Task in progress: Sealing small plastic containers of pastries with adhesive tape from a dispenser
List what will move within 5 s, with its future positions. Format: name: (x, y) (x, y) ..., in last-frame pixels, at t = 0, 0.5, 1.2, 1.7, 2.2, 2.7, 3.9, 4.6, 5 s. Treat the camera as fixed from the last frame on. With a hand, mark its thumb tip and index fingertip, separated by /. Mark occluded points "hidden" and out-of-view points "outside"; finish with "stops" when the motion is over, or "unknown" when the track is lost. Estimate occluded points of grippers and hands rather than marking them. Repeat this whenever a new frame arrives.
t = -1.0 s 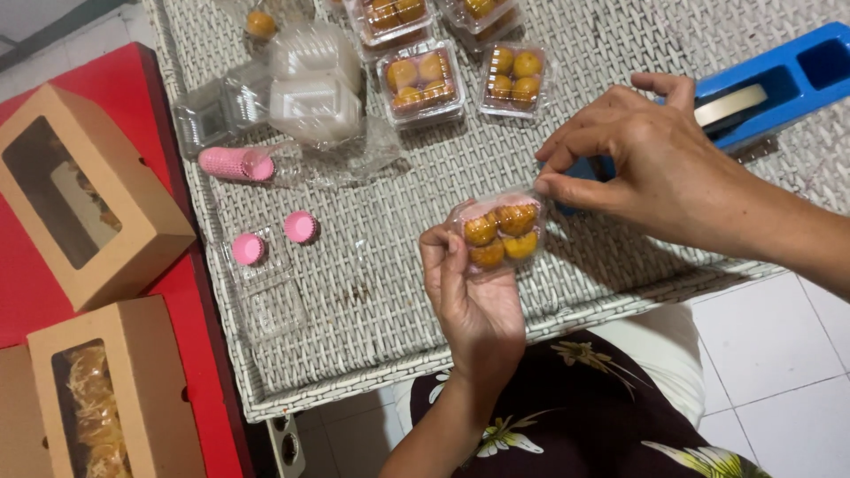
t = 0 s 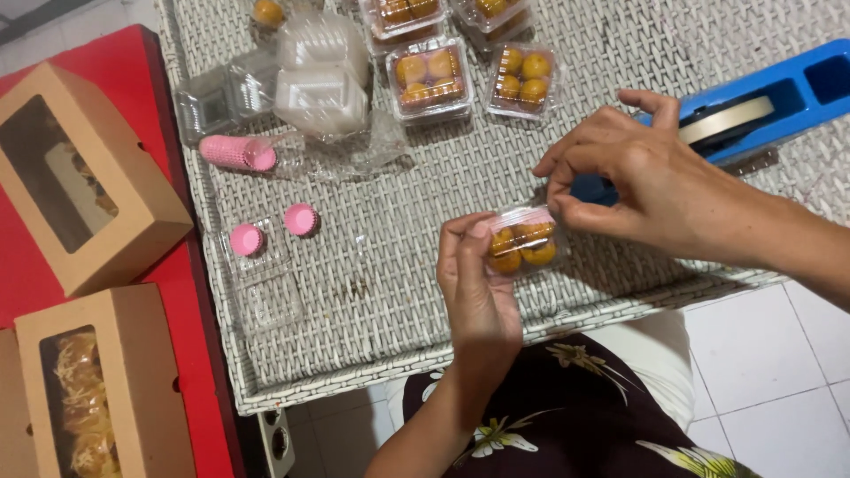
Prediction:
small clear container of four pastries: (519, 240) (521, 238) (513, 236) (515, 238) (515, 236) (510, 250) (505, 258) (515, 249) (520, 247)
left hand: (483, 230)/(488, 222) (474, 237)/(489, 218) (471, 251)/(477, 226) (473, 253)/(479, 226) (474, 249)/(480, 223) (475, 256)/(485, 230) (496, 269)/(489, 235) (491, 255)/(494, 236) (481, 248)/(492, 235)
right hand: (554, 213)/(568, 213) (561, 200)/(566, 207) (564, 195)/(557, 195) (569, 193)/(555, 196) (568, 187)/(548, 161) (510, 252)/(500, 227) (504, 260)/(515, 243) (520, 244)/(518, 226) (534, 229)/(543, 213)

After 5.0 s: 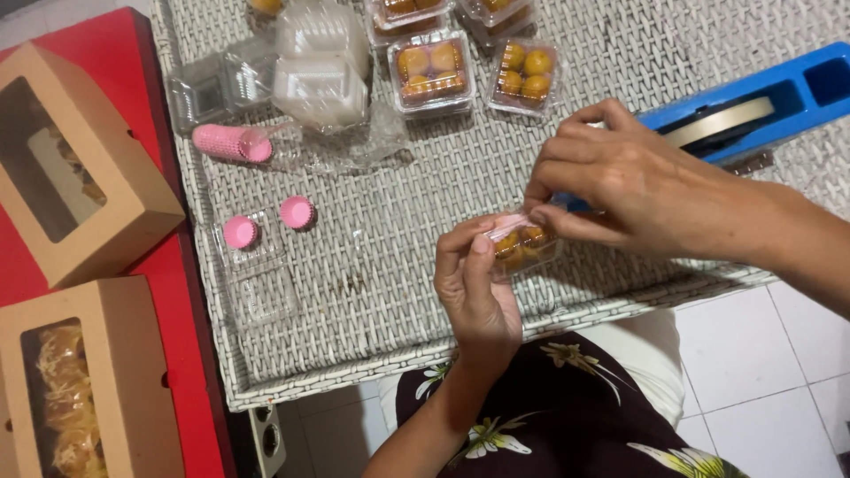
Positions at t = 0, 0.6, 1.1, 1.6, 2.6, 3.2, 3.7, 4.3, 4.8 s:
small clear container of four pastries: (519, 243) (520, 246) (532, 235) (535, 231) (532, 232) (532, 232) (533, 233) (534, 232) (504, 223)
strip of clear adhesive tape: hidden hidden hidden hidden hidden (561, 200) (561, 197) (566, 194) (533, 193)
left hand: (481, 243)/(492, 230) (501, 250)/(499, 222) (562, 249)/(536, 201) (561, 240)/(535, 197) (553, 236)/(532, 195) (555, 236)/(532, 197) (556, 240)/(534, 200) (556, 239)/(536, 196) (526, 231)/(491, 191)
right hand: (534, 226)/(543, 210) (533, 228)/(551, 214) (562, 193)/(559, 177) (562, 175)/(582, 184) (565, 179)/(589, 182) (575, 185)/(586, 190) (567, 173)/(578, 186) (581, 180)/(590, 190) (539, 182)/(546, 200)

